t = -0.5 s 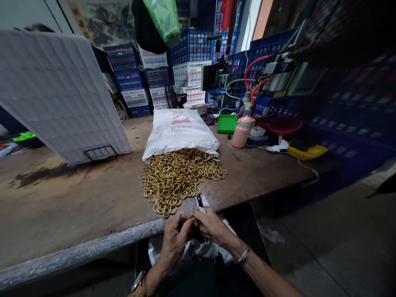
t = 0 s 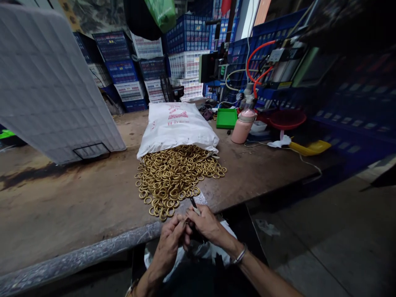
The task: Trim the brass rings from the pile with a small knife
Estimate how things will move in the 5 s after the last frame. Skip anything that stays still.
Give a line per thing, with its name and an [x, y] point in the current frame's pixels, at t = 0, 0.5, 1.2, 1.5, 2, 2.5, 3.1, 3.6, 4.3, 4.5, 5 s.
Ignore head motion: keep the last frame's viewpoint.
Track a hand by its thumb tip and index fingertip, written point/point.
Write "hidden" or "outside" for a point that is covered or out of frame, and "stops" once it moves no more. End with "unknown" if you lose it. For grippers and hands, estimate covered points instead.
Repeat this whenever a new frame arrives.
small knife with white-wrapped handle: [195, 207] [197, 206] [187, 216] [187, 217] [185, 217] [189, 209] [200, 188] [190, 201] [191, 195] [191, 198] [190, 200]
brass ring: [186, 218] [185, 210] [179, 214] [177, 214] [177, 215] [180, 220] [178, 217] hidden hidden hidden hidden
left hand: [185, 220]/[190, 229] [184, 211]/[186, 217] [182, 211]/[183, 221] [181, 212]/[182, 218] [181, 214]/[181, 222] [181, 221]/[183, 229] [178, 213]/[182, 213] [180, 199]/[182, 203] [179, 203]/[182, 209] [180, 201]/[183, 208] [176, 200]/[180, 210]
right hand: [187, 211]/[190, 222] [191, 206]/[189, 212] [197, 220]/[188, 214] [194, 219]/[187, 216] [192, 219]/[186, 217] [199, 213]/[192, 210] [202, 190]/[200, 187] [195, 204]/[187, 200] [184, 196]/[186, 207] [183, 198]/[186, 204] [187, 200]/[185, 205]

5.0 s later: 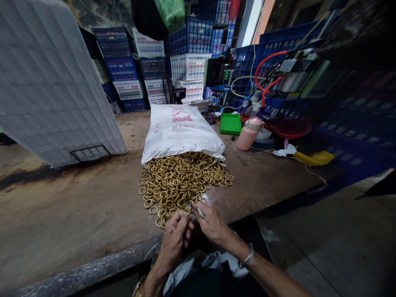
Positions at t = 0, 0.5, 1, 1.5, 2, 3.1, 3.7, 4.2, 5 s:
small knife with white-wrapped handle: [200, 212] [193, 218] [210, 197] [205, 195] [201, 207] [194, 214] [188, 204] [193, 200] [194, 204]
brass ring: [189, 214] [185, 216] [189, 223] hidden hidden hidden hidden hidden hidden
brass ring: hidden hidden hidden hidden [192, 209] [186, 212] [183, 223] hidden hidden
handful of brass rings: hidden hidden [186, 243] [183, 234] hidden hidden [179, 242] [174, 229] hidden
left hand: [187, 213]/[190, 224] [189, 216]/[189, 224] [190, 220]/[196, 230] [185, 216]/[187, 220] [192, 211]/[193, 214] [188, 211]/[189, 222] [183, 220]/[187, 227] [178, 212]/[179, 215] [183, 208]/[184, 217]
right hand: [197, 212]/[195, 218] [200, 223]/[191, 217] [213, 201]/[208, 198] [210, 200]/[205, 192] [195, 204]/[195, 207] [201, 221]/[192, 218] [193, 207]/[184, 197] [191, 202]/[186, 199] [186, 204]/[186, 209]

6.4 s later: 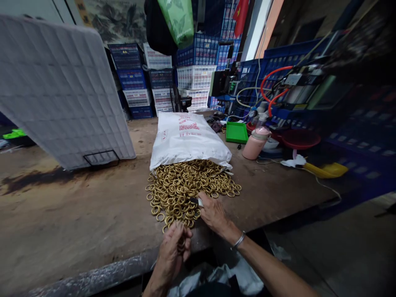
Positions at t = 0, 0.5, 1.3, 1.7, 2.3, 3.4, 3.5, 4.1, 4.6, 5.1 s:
small knife with white-wrapped handle: [198, 201] [198, 194] [202, 207] [198, 209] [194, 218] [151, 216] [151, 214] [187, 208] [198, 209] [210, 222]
brass ring: hidden hidden hidden hidden hidden hidden hidden [176, 212] [187, 219] [200, 229]
left hand: [184, 223]/[187, 233] [177, 220]/[182, 225] [193, 216]/[195, 215] [191, 214]/[192, 224] [189, 214]/[188, 222] unknown
right hand: [205, 205]/[198, 202] [197, 196]/[194, 197] [193, 208]/[196, 216] [190, 207]/[196, 217] [200, 222]/[194, 221] [159, 214]/[155, 212] [159, 214]/[155, 210] [177, 209]/[181, 216] [189, 212]/[191, 218] [202, 224]/[202, 228]

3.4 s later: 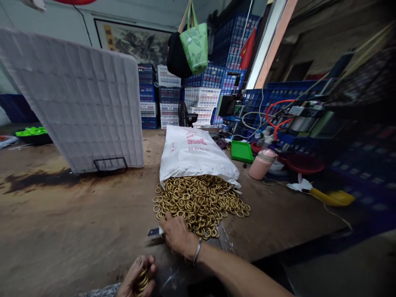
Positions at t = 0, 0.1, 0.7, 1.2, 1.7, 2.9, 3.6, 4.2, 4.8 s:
small knife with white-wrapped handle: [158, 231] [159, 229] [200, 225] [211, 228] [224, 244] [216, 258] [208, 238] [227, 235] [227, 245]
brass ring: hidden hidden [189, 228] [201, 238] [214, 250] [215, 255] hidden hidden hidden
right hand: [167, 229]/[163, 227] [168, 229]/[163, 225] [191, 225]/[194, 234] [202, 229]/[203, 237] [216, 245]/[215, 249] [225, 268]/[215, 260] [214, 243]/[207, 234] [219, 234]/[219, 239] [217, 250]/[218, 256]

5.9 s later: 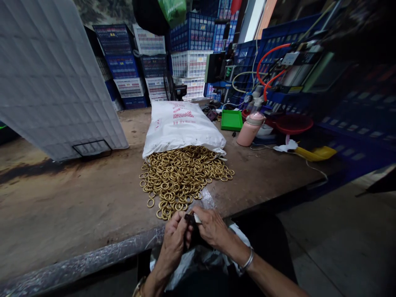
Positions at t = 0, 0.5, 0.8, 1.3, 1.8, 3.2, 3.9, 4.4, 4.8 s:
small knife with white-wrapped handle: [195, 218] [193, 203] [188, 204] [203, 197] [200, 207] [192, 219] [185, 204] [199, 202] [199, 200]
brass ring: hidden hidden hidden [192, 206] [190, 212] [184, 217] [180, 225] hidden hidden
left hand: [188, 215]/[188, 223] [187, 222]/[192, 228] [182, 217]/[186, 217] [188, 213]/[188, 207] [194, 216]/[195, 220] [186, 216]/[187, 224] [181, 222]/[183, 219] [182, 205]/[183, 205] [187, 206]/[187, 212]
right hand: [201, 224]/[192, 220] [200, 207]/[193, 203] [194, 208]/[188, 204] [194, 200]/[198, 205] [192, 206]/[193, 212] [199, 225]/[190, 220] [192, 207]/[184, 202] [190, 200]/[192, 207] [190, 200]/[191, 209]

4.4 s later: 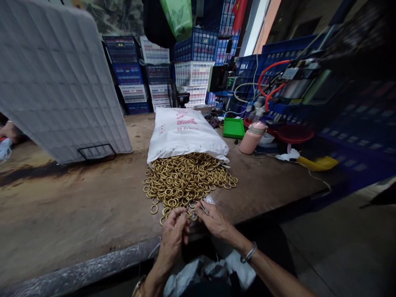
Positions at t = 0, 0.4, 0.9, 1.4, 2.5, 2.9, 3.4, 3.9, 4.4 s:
small knife with white-wrapped handle: [204, 210] [204, 207] [208, 209] [206, 210] [190, 212] [187, 208] [195, 204] [204, 208] [203, 209]
handful of brass rings: hidden hidden hidden hidden [187, 261] [185, 254] [184, 236] hidden hidden
left hand: [188, 212]/[187, 212] [192, 214]/[192, 220] [196, 213]/[195, 219] [195, 217]/[196, 228] [194, 236]/[197, 243] [187, 230]/[190, 239] [187, 217]/[186, 220] [192, 211]/[193, 214] [194, 214]/[194, 224]
right hand: [195, 207]/[197, 214] [195, 207]/[196, 217] [198, 211]/[201, 216] [198, 212]/[198, 217] [194, 216]/[186, 211] [190, 211]/[187, 210] [191, 204]/[191, 208] [194, 209]/[197, 214] [193, 207]/[197, 213]

